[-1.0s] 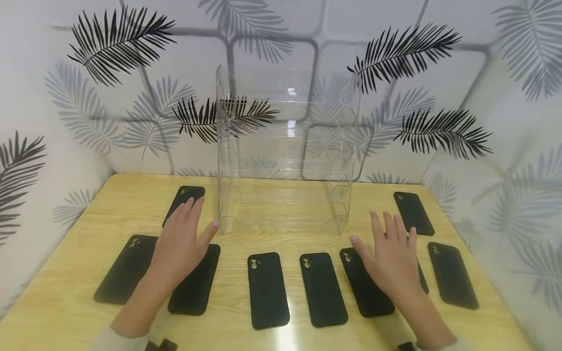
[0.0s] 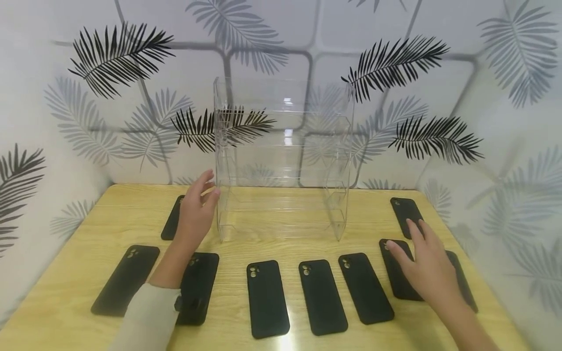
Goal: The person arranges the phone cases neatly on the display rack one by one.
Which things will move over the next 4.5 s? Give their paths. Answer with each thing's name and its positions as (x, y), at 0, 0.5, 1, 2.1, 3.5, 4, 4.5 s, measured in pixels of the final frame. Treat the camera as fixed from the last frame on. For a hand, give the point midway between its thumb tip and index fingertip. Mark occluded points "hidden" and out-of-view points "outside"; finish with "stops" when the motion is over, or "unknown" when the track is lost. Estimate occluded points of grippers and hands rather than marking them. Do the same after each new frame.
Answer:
black phone case: (452, 281) (452, 281) (452, 281) (452, 279) (422, 232) (402, 201) (378, 171)
right hand: (392, 224) (407, 229) (417, 243) (424, 246) (400, 202) (383, 174) (365, 146)

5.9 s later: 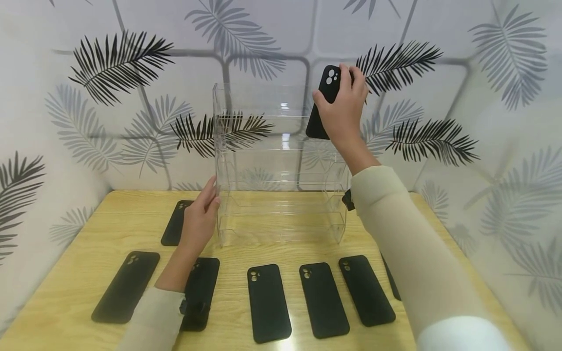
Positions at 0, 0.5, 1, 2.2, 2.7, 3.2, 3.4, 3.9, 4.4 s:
black phone case: (327, 102) (319, 107) (317, 114) stops
right hand: (326, 84) (314, 90) (308, 97) (305, 100) (316, 107) (359, 132) (373, 147) (394, 182) (396, 193)

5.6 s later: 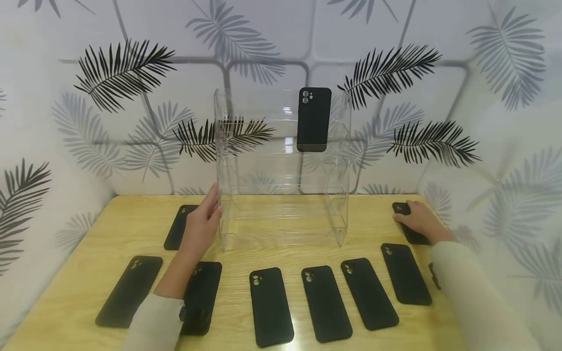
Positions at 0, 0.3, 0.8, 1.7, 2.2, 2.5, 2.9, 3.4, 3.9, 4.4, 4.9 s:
black phone case: (413, 223) (414, 221) (415, 214) (404, 188) (387, 167) (372, 158) (349, 147) (318, 129) (298, 114) (290, 110) (283, 110)
right hand: (394, 205) (397, 202) (399, 193) (393, 168) (380, 147) (364, 139) (341, 130) (313, 111) (296, 97) (286, 94) (278, 95)

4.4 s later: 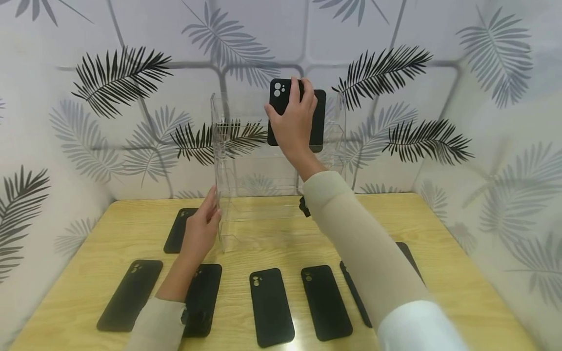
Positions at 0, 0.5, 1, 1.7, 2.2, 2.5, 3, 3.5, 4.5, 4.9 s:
black phone case: (285, 112) (278, 112) (277, 120) stops
right hand: (282, 97) (274, 98) (273, 106) (277, 106) (277, 108) (277, 108) (285, 132) (305, 171) (370, 225) (375, 240)

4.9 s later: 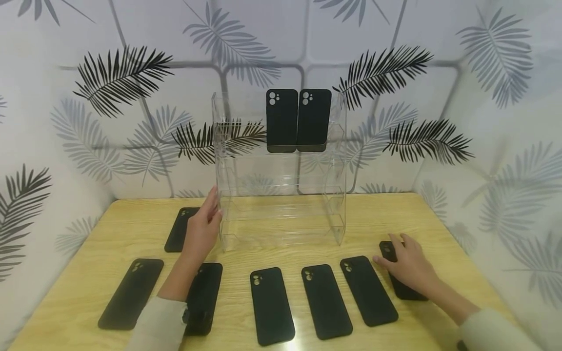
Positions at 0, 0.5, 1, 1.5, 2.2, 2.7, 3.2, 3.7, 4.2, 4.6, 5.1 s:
black phone case: (405, 270) (404, 270) (402, 271) (392, 251) (355, 220) (326, 203) (300, 177) (280, 148) (269, 125) (258, 113) (248, 113)
right hand: (375, 240) (378, 243) (377, 242) (371, 223) (340, 195) (313, 179) (288, 154) (269, 127) (261, 104) (252, 93) (242, 94)

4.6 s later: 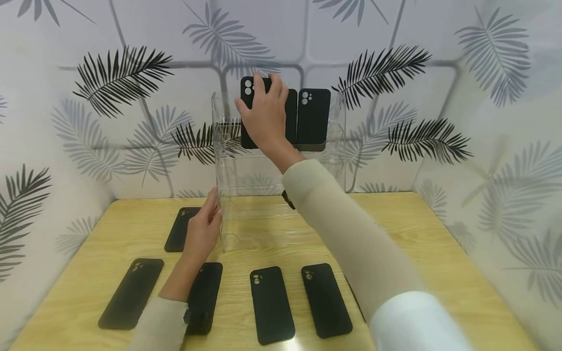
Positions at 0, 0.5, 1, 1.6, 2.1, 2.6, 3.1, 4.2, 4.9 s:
black phone case: (257, 113) (248, 113) (246, 107) (244, 116) (242, 120) (247, 120) stops
right hand: (252, 93) (242, 94) (240, 89) (239, 97) (239, 101) (244, 102) (246, 103) (268, 142) (319, 204)

